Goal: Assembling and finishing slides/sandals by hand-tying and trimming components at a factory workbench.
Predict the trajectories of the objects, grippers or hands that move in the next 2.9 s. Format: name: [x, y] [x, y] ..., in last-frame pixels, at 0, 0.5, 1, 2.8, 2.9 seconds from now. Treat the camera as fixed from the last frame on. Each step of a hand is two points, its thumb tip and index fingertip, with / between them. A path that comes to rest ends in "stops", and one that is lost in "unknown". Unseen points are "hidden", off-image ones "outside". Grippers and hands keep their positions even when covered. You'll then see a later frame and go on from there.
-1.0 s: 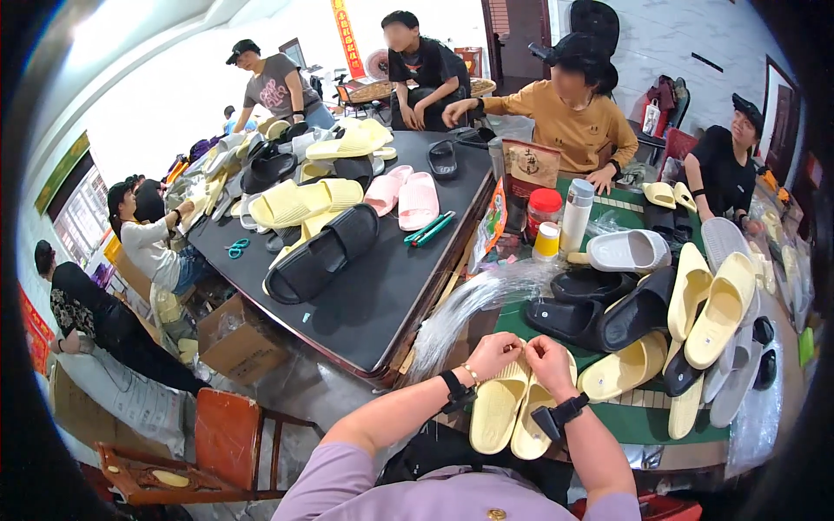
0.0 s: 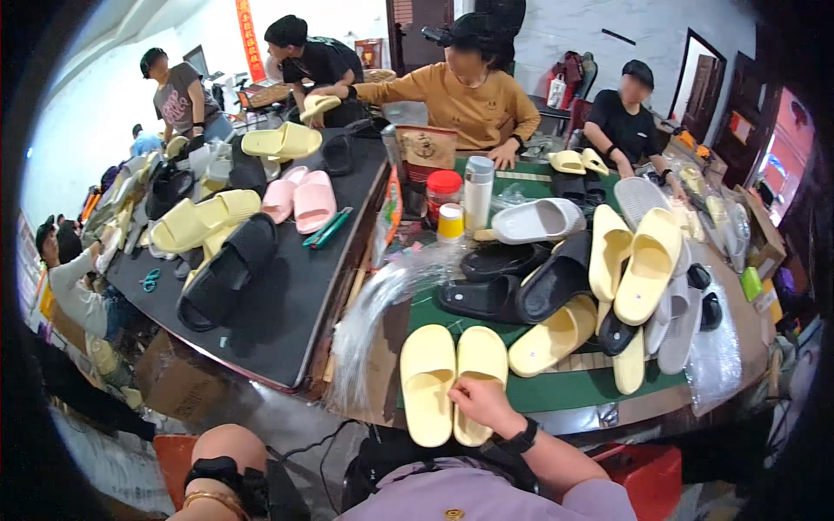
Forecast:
pair of pale yellow slides: [453, 383] [457, 383] [462, 380] [619, 208] [619, 208]
pair of black ribbed slides: [228, 271] [228, 271] [228, 271] [412, 344] [415, 344]
right hand: [451, 391]/[457, 392] [448, 385]/[468, 392] [456, 380]/[473, 390] [507, 347]/[501, 336] [509, 347]/[503, 338]

